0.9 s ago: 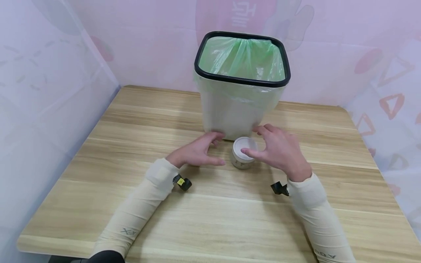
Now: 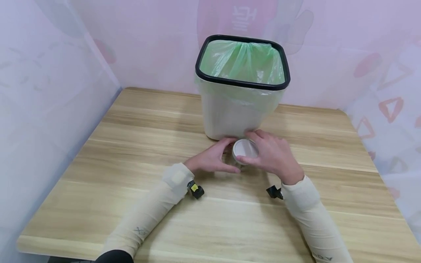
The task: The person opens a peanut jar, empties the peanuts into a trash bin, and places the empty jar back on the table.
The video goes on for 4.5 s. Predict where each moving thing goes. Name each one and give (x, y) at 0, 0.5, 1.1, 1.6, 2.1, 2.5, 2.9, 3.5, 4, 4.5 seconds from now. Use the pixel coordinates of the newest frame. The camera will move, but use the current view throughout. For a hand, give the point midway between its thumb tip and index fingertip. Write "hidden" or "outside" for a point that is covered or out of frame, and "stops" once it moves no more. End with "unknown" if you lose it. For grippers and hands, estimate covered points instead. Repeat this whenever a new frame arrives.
clear plastic peanut jar: (243, 160) (242, 159) (241, 158) (240, 158) (239, 157) (241, 157) (243, 156) (240, 151) (237, 149) (236, 148)
round white jar lid: (245, 150) (244, 150) (244, 150) (243, 151) (242, 151) (243, 150) (246, 150) (242, 145) (239, 142) (238, 142)
left hand: (234, 155) (239, 154) (239, 154) (241, 155) (241, 157) (242, 159) (245, 159) (240, 151) (238, 148) (237, 149)

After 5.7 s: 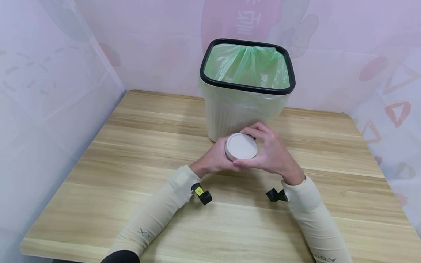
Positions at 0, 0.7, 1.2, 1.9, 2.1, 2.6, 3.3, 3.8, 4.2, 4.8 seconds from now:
right hand: (231, 150) (233, 154) (235, 148) (237, 145) stops

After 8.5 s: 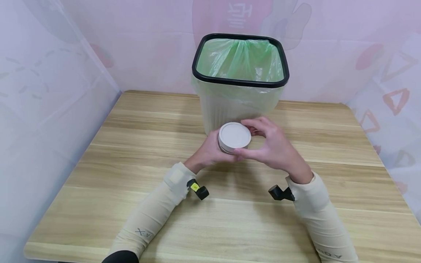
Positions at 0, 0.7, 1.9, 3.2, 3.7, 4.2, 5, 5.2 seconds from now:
clear plastic peanut jar: (232, 145) (232, 145) (233, 145) (232, 144) (231, 143) (231, 142) (222, 142) (219, 143)
round white jar lid: (235, 136) (234, 135) (234, 137) (234, 136) (240, 131) (251, 129) (264, 145) (265, 148)
left hand: (235, 143) (236, 142) (236, 142) (233, 141) (235, 141) (235, 143) (226, 145) (222, 145)
right hand: (232, 139) (235, 136) (236, 137) (228, 137) (235, 132) (246, 131) (257, 145) (257, 149)

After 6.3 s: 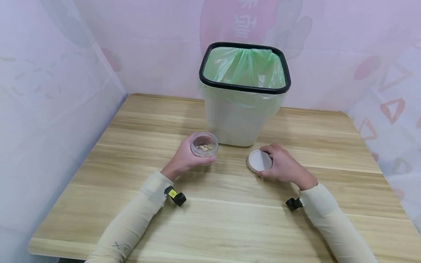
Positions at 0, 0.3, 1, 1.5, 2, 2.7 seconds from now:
clear plastic peanut jar: (205, 146) (199, 145) (190, 137) (186, 129) (181, 120) (174, 100)
left hand: (207, 148) (203, 146) (193, 139) (190, 130) (184, 120) (180, 100)
right hand: (253, 162) (252, 162) (251, 161) (260, 144) (283, 111) (285, 77)

